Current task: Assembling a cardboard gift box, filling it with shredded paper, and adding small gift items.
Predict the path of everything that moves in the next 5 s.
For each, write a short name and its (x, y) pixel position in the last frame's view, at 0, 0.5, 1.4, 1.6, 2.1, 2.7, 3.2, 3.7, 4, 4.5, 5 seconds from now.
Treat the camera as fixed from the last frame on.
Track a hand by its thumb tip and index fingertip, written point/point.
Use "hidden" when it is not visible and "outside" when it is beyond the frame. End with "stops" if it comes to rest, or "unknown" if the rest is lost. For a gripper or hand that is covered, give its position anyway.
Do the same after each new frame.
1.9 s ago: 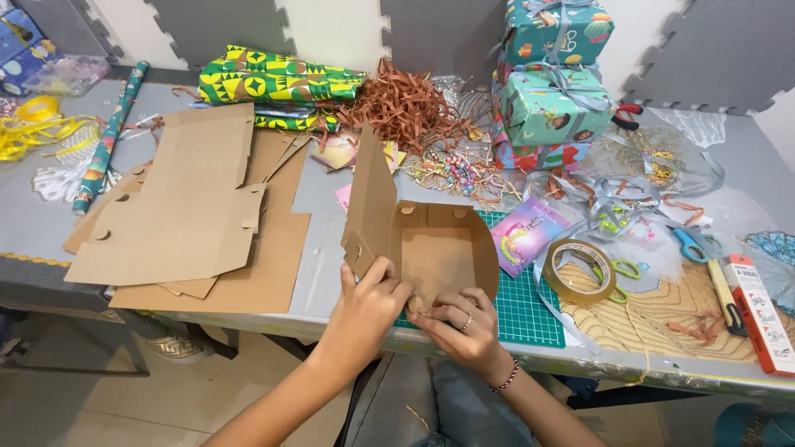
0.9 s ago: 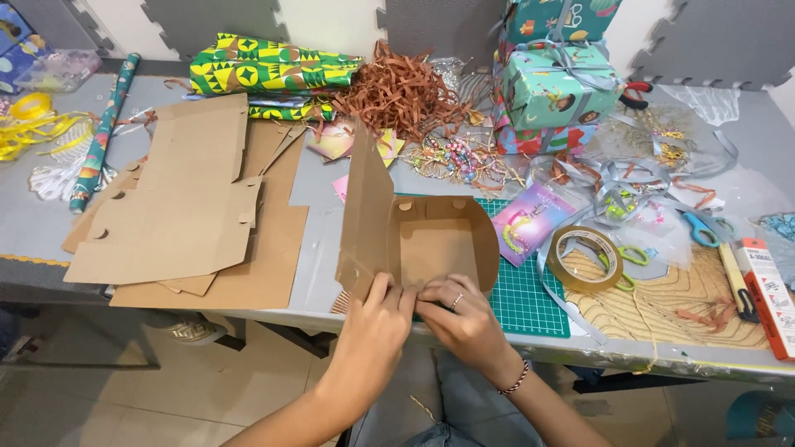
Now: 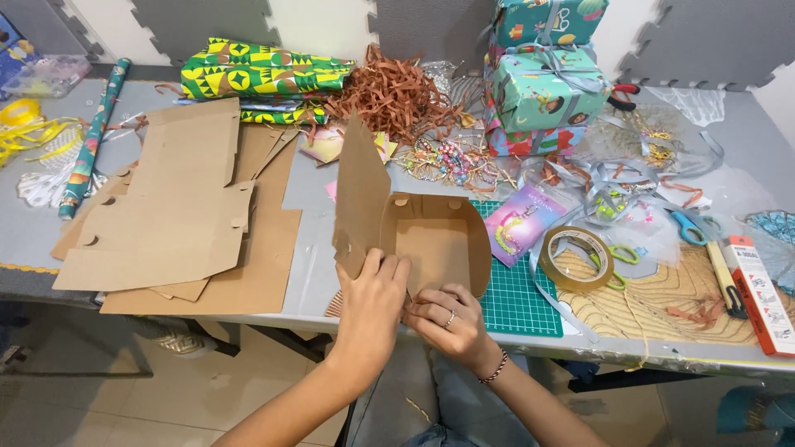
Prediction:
left hand: (381, 296)/(400, 275) (391, 295)/(408, 295) (387, 296)/(401, 302) (386, 301)/(401, 303) (382, 307)/(401, 308) (385, 307)/(399, 308) (412, 322)/(426, 303) (389, 313)/(378, 315) (401, 294)/(357, 275) (399, 296)/(389, 281) (399, 362)/(399, 358)
right hand: (402, 310)/(411, 318) (418, 305)/(423, 322) (413, 305)/(422, 310) (414, 305)/(421, 315) (411, 308)/(422, 322) (409, 312)/(424, 326) (412, 310)/(423, 318) (404, 312)/(408, 320) (402, 315)/(405, 318) (411, 302)/(408, 312) (409, 305)/(408, 315)

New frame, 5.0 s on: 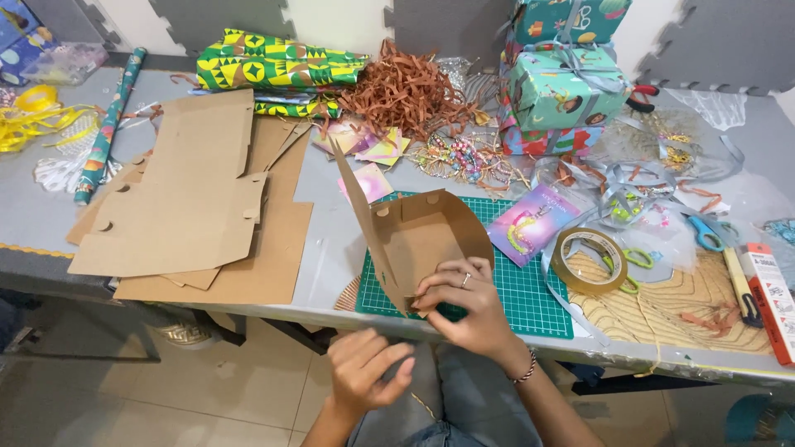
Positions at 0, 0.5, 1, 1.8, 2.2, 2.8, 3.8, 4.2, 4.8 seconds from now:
brown cardboard gift box: (416, 238) (408, 243) (404, 235) (404, 223) (411, 222) (412, 228) stops
left hand: (410, 357)/(409, 353) (418, 328)/(418, 297) (451, 315)/(459, 303) (418, 267)/(429, 266) (422, 267)/(415, 266) (417, 286)/(438, 269) (408, 290)/(419, 300) (394, 291)/(438, 274) (403, 279)/(414, 275)

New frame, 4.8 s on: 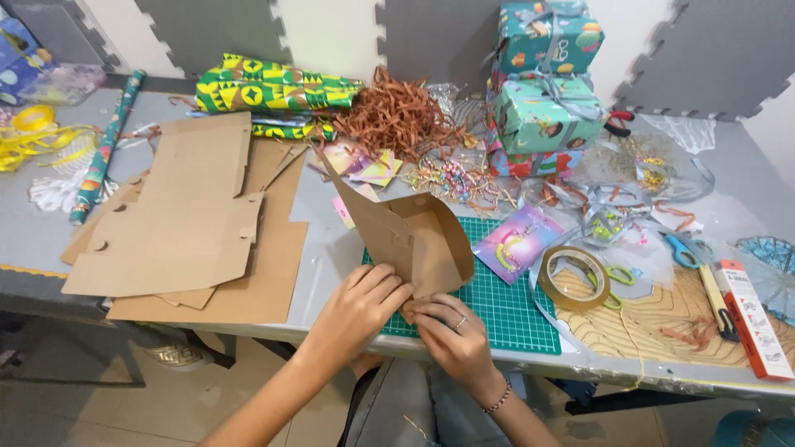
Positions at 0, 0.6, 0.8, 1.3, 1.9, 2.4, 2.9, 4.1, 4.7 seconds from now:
brown cardboard gift box: (410, 241) (398, 252) (396, 241) (392, 233) (395, 236) (411, 248) stops
left hand: (398, 292)/(409, 288) (353, 296)/(350, 273) (349, 287)/(361, 284) (360, 283)/(367, 312) (345, 257)/(354, 257) (357, 279)/(386, 270) (404, 318)/(399, 290) (429, 291)/(429, 292) (428, 291)/(429, 290)
right hand: (412, 319)/(408, 315) (422, 325)/(413, 326) (433, 314)/(423, 309) (429, 301)/(418, 293) (431, 302)/(422, 299) (452, 299)/(452, 301) (449, 306)/(448, 306) (450, 305)/(450, 314) (448, 308)/(449, 316)

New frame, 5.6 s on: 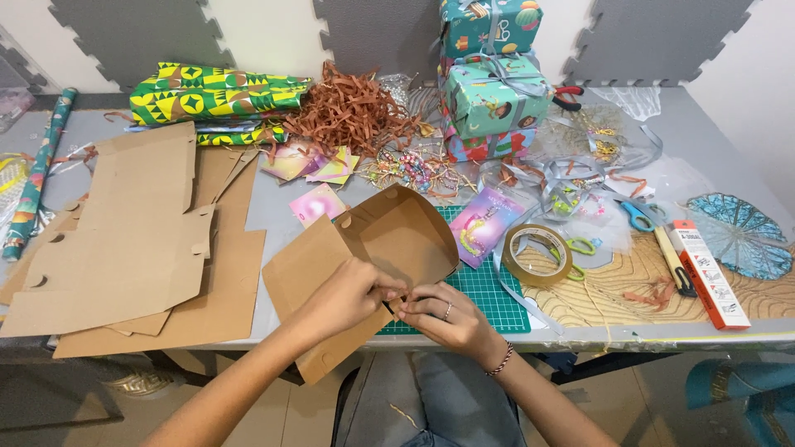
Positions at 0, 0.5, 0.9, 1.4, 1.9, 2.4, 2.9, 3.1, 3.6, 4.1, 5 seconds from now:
left hand: (398, 293)/(412, 294) (401, 289)/(409, 291) (396, 289)/(398, 291) (397, 291)/(398, 294) (398, 289)/(400, 287) (405, 294)/(410, 293) (408, 291)/(412, 291) (408, 297)/(418, 299) (411, 328)/(421, 298) (380, 299)/(396, 301) (407, 305)/(411, 298)
right hand: (403, 310)/(406, 319) (403, 306)/(406, 314) (405, 301)/(408, 310) (403, 302)/(407, 309) (403, 296)/(403, 300) (410, 301)/(411, 307) (410, 303)/(409, 307) (409, 305)/(409, 313) (416, 300)/(419, 280) (427, 285)/(396, 263) (424, 283)/(415, 294)

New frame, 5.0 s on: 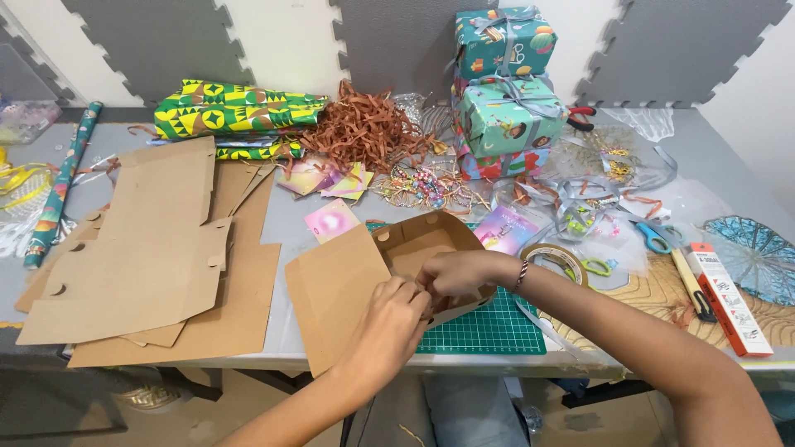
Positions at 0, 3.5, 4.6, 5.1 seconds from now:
brown cardboard gift box: (385, 273) (362, 276) (358, 271) (368, 264)
left hand: (417, 319)/(422, 312) (436, 332)/(382, 315) stops

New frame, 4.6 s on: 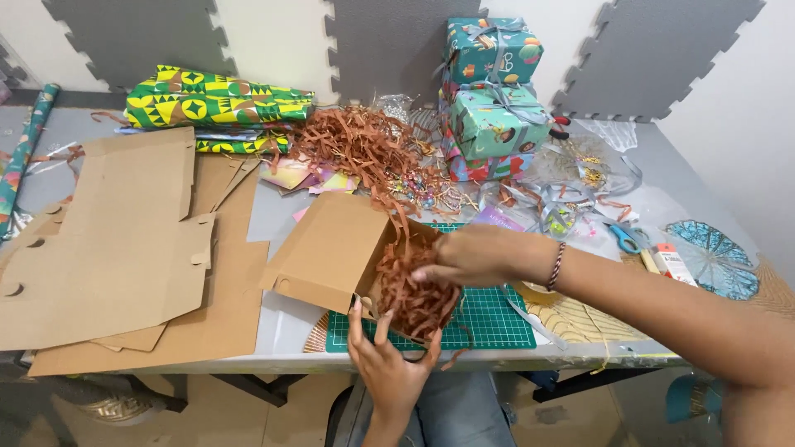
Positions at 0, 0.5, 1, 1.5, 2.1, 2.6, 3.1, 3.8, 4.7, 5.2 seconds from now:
brown cardboard gift box: (370, 271) (377, 264) (370, 264) (373, 265) (369, 266) (405, 272) (405, 272) (401, 271) (428, 273) (427, 274)
bunch of brown shredded paper: (412, 286) (415, 280) (415, 280) (415, 280) (411, 284) (426, 295) (426, 295) (441, 297) (447, 306) (439, 309)
pink-purple packet with bead trinket: (497, 220) (497, 220) (497, 220) (497, 220) (497, 220) (497, 220) (497, 220) hidden (491, 241) (514, 187)
left hand: (436, 332)/(389, 314) (435, 334)/(389, 315) (437, 333)/(390, 313) (437, 333)/(391, 314) (439, 334)/(393, 315) (429, 364)/(353, 307) (430, 188)/(433, 188) (411, 302)/(411, 273) (413, 335)/(437, 315) (384, 316)/(386, 309)
right hand: (417, 277)/(471, 277) (358, 197)/(389, 197) (385, 144)/(377, 155) (373, 151)/(368, 153) (409, 251)/(376, 214) (435, 109)/(434, 95) (409, 141)/(395, 122) (431, 229)/(415, 227) (499, 226)/(513, 213) (524, 174)/(517, 167)

